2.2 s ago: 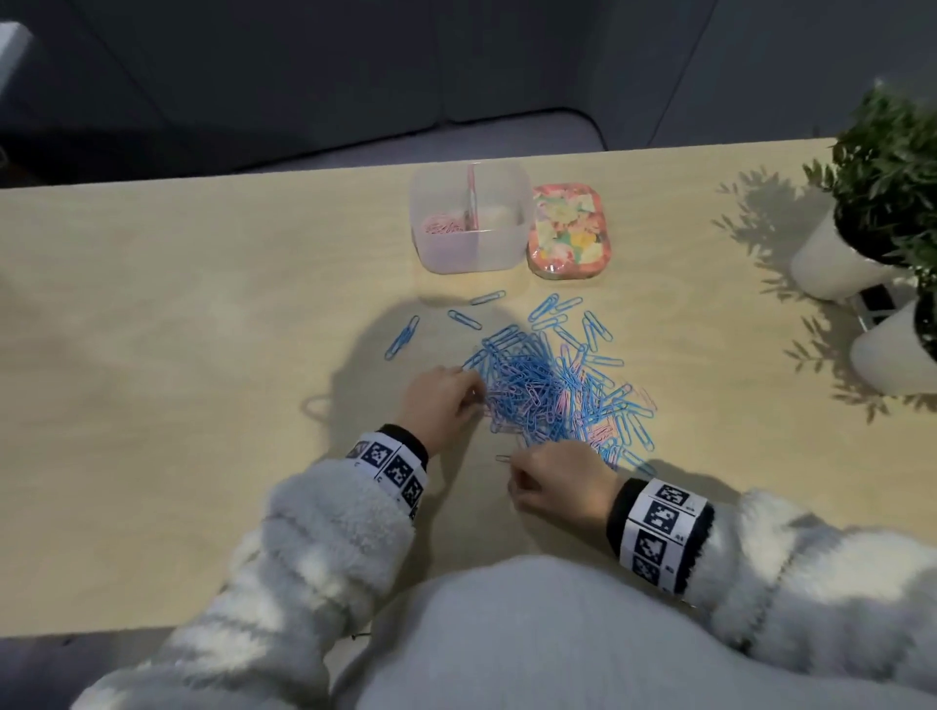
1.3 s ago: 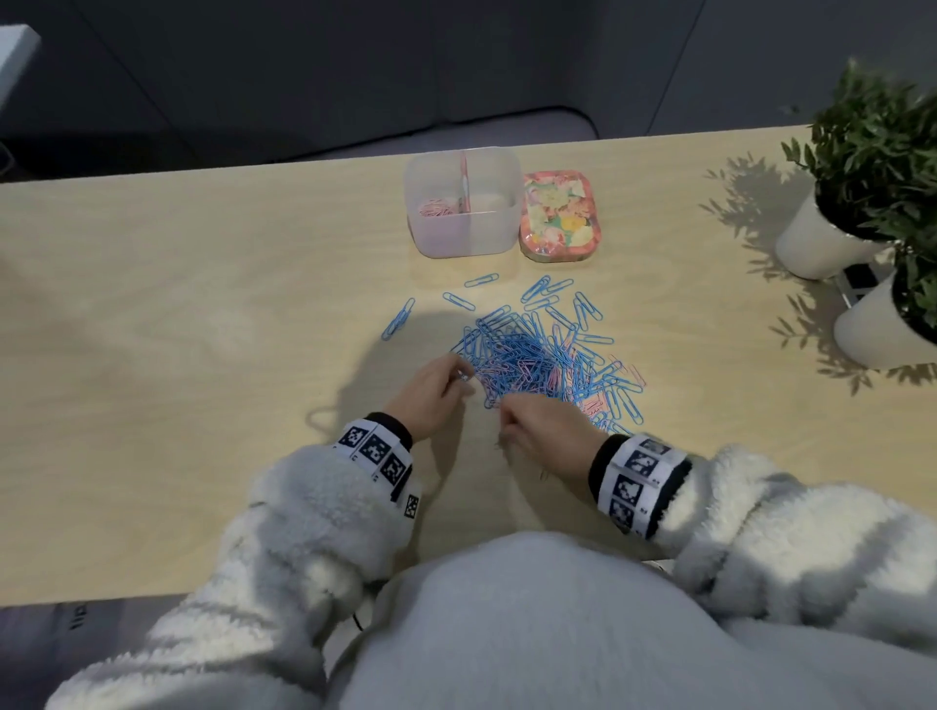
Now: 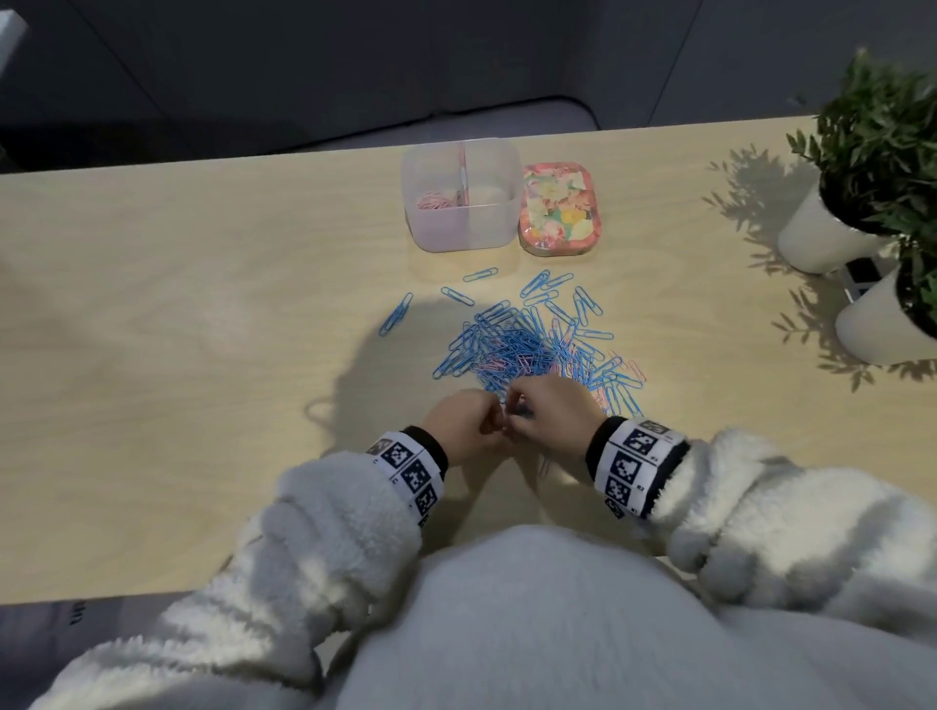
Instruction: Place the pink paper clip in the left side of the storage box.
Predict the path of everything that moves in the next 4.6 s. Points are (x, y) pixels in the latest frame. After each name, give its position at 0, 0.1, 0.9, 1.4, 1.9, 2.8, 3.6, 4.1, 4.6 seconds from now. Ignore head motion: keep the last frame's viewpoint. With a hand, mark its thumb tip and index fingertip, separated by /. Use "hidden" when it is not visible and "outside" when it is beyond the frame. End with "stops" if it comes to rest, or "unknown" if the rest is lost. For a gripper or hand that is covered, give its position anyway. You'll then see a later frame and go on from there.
pink paper clip: (504, 413) (504, 413) (497, 434) (469, 419) hidden hidden hidden hidden hidden
left hand: (505, 437)/(492, 428) (503, 434)/(493, 423) (487, 422)/(483, 416) (461, 403)/(469, 400) (494, 361)/(476, 373) (474, 365)/(473, 356) (462, 334)/(474, 331) (459, 341)/(457, 343) (484, 353)/(479, 350)
right hand: (510, 416)/(513, 411) (513, 412)/(512, 405) (542, 452)/(526, 445) (546, 402)/(549, 401) (493, 360)/(495, 355) (492, 388)/(504, 389) (501, 357)/(505, 359) (543, 331)/(533, 337) (508, 335)/(511, 337)

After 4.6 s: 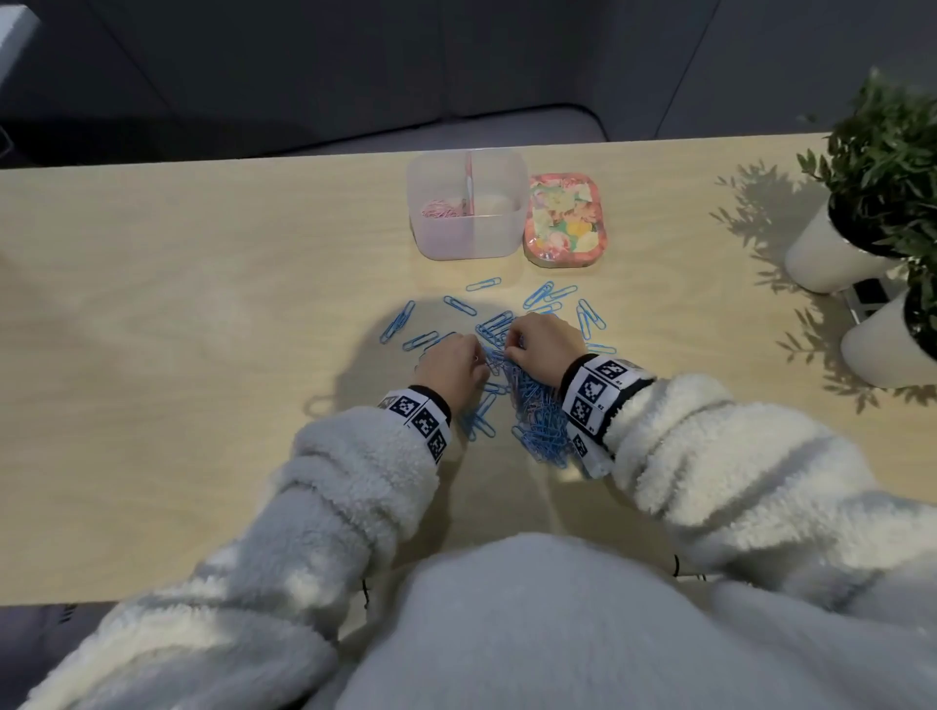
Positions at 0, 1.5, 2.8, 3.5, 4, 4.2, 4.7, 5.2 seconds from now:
pile of mostly blue paper clips: (527, 388) (527, 388) (563, 389) (541, 394) (541, 394) (541, 394) (528, 388) (523, 388)
bunch of pink paper clips: hidden hidden hidden hidden (619, 327) (609, 334) (586, 354) hidden
left hand: (485, 364)/(479, 361) (450, 196)/(454, 196) (560, 322)/(549, 320) (523, 318)/(534, 318) (509, 350)/(508, 359) (513, 381)/(510, 371) (488, 356)/(493, 355) (469, 376)/(472, 360)
right hand: (510, 346)/(512, 349) (631, 299)/(616, 297) (609, 366)/(618, 374) (572, 342)/(567, 341) (618, 318)/(613, 312) (582, 344)/(582, 363) (577, 336)/(584, 343) (558, 354)/(568, 364)

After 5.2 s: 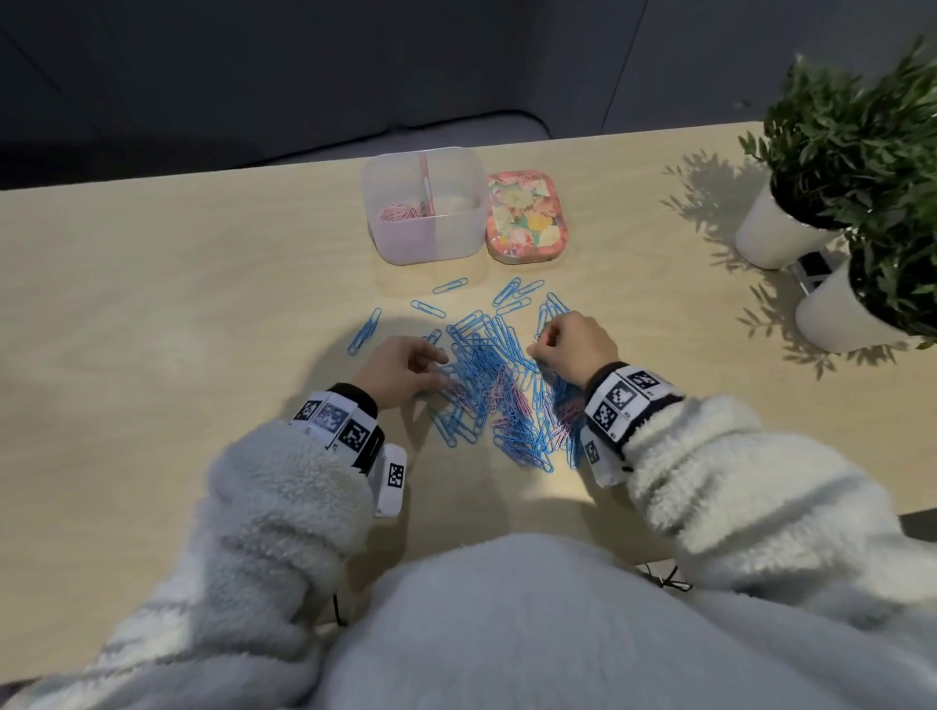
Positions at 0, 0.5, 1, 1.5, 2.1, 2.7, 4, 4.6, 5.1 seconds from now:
bunch of pink paper clips: hidden hidden hidden hidden hidden hidden (570, 361) (565, 349) (561, 339)
left hand: (444, 380)/(446, 363) (388, 342)/(410, 330) (432, 380)/(430, 380) (437, 367)/(444, 364) (415, 339)/(419, 336) (396, 178)/(410, 180) (506, 387)/(511, 376) (452, 361)/(448, 372) (472, 371)/(470, 389)
right hand: (532, 350)/(543, 359) (490, 365)/(483, 370) (513, 365)/(506, 358) (489, 382)/(488, 389) (461, 210)/(457, 216) (468, 153)/(443, 175) (572, 357)/(560, 351) (498, 365)/(503, 370) (531, 356)/(544, 363)

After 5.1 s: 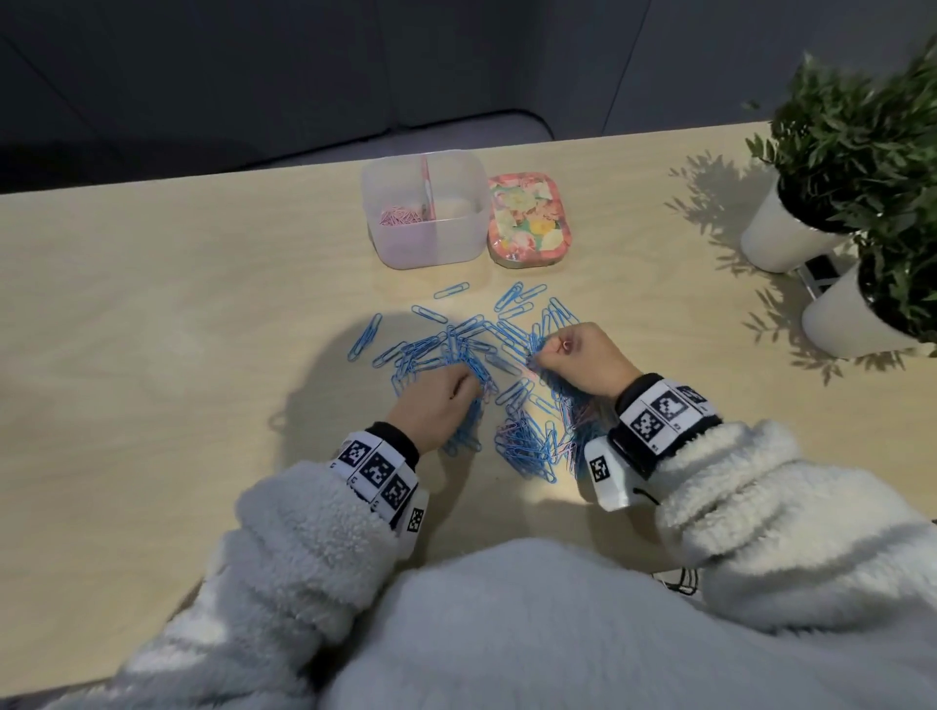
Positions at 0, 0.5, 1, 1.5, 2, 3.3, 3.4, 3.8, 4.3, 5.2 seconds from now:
bunch of pink paper clips: (564, 345) hidden hidden hidden (460, 218) hidden hidden hidden hidden hidden
pink paper clip: hidden (486, 399) (413, 347) (393, 191) hidden hidden hidden hidden hidden hidden
left hand: (473, 378)/(472, 396) (483, 399)/(470, 394) (420, 348)/(426, 345) (391, 201)/(405, 198) (399, 187)/(410, 190) (483, 417)/(485, 415) (467, 400)/(478, 397) (500, 433)/(501, 425) (493, 415)/(495, 410) (502, 393)/(491, 409)
right hand: (534, 362)/(547, 369) (527, 369)/(530, 376) (500, 372)/(486, 383) (490, 386)/(493, 386) (453, 205)/(441, 196) (525, 412)/(531, 415) (532, 407)/(534, 412) (528, 406)/(530, 409) (576, 382)/(561, 385) (537, 425)/(532, 422)

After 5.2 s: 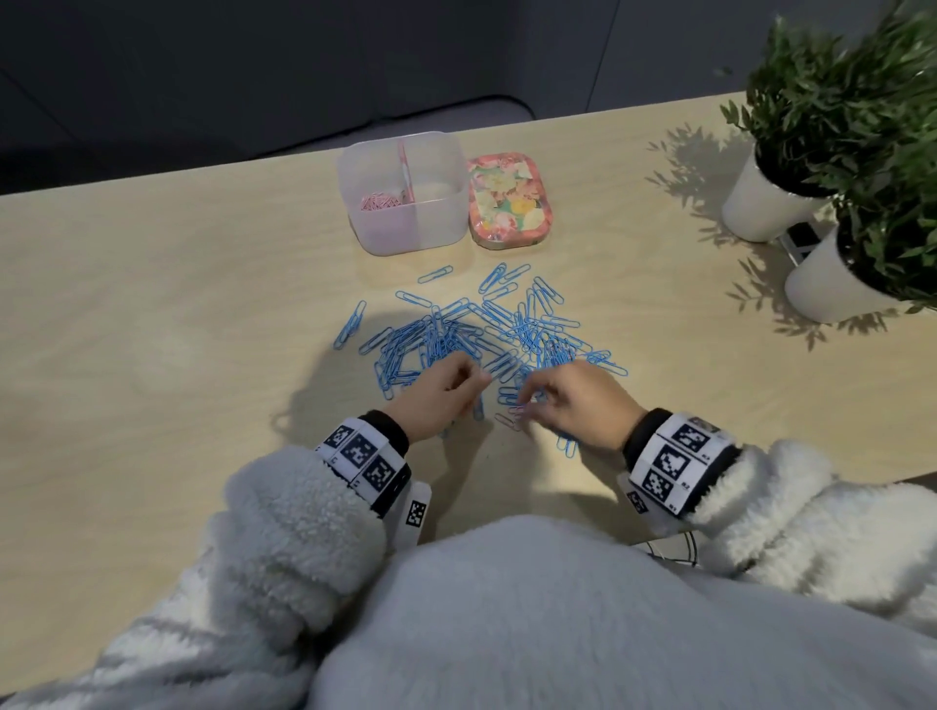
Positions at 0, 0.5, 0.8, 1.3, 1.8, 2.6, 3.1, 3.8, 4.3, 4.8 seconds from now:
bunch of pink paper clips: hidden hidden hidden (619, 377) (603, 321) (396, 178) hidden hidden hidden hidden
left hand: (488, 373)/(478, 388) (508, 415)/(501, 407) (496, 373)/(503, 375) (580, 378)/(572, 369) (547, 381)/(547, 392) (352, 249)/(372, 247) (372, 165)/(381, 158) (535, 403)/(545, 393) (546, 381)/(541, 378) (516, 365)/(523, 361)
right hand: (525, 402)/(520, 400) (529, 418)/(529, 418) (570, 356)/(570, 366) (597, 379)/(595, 385) (599, 325)/(604, 332) (391, 157)/(384, 160) (474, 171)/(454, 170) (588, 422)/(596, 425) (612, 392)/(610, 390) (585, 376)/(571, 374)

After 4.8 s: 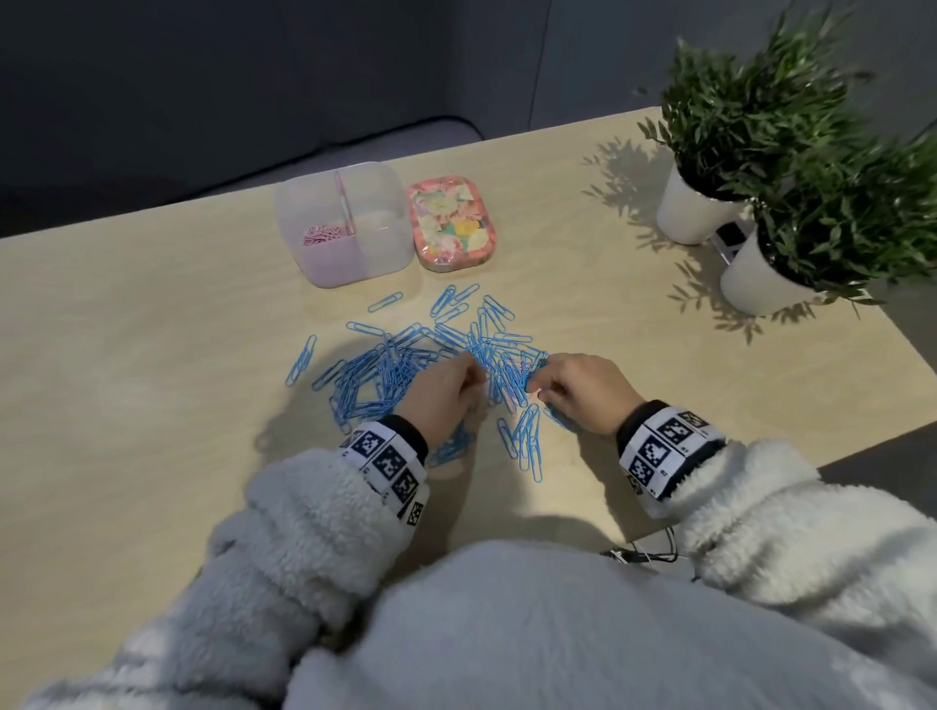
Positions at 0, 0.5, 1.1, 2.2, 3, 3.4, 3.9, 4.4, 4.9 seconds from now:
bunch of pink paper clips: hidden hidden (553, 374) (565, 367) (605, 327) (602, 332) (534, 344) (529, 352) (553, 335)
pink paper clip: hidden hidden hidden hidden (532, 348) (474, 302) (395, 240) (310, 172) hidden
left hand: (472, 386)/(479, 382) (495, 393)/(500, 390) (508, 403)/(510, 403) (513, 338)/(513, 352) (497, 340)/(496, 346) (532, 344)/(522, 343) (444, 299)/(448, 314) (305, 186)/(304, 204) (330, 207)/(345, 197)
right hand: (541, 390)/(528, 389) (558, 383)/(561, 391) (522, 381)/(542, 394) (546, 369)/(548, 371) (581, 336)/(589, 345) (581, 337)/(581, 349) (511, 365)/(521, 363) (512, 367)/(519, 372) (527, 345)/(528, 356)

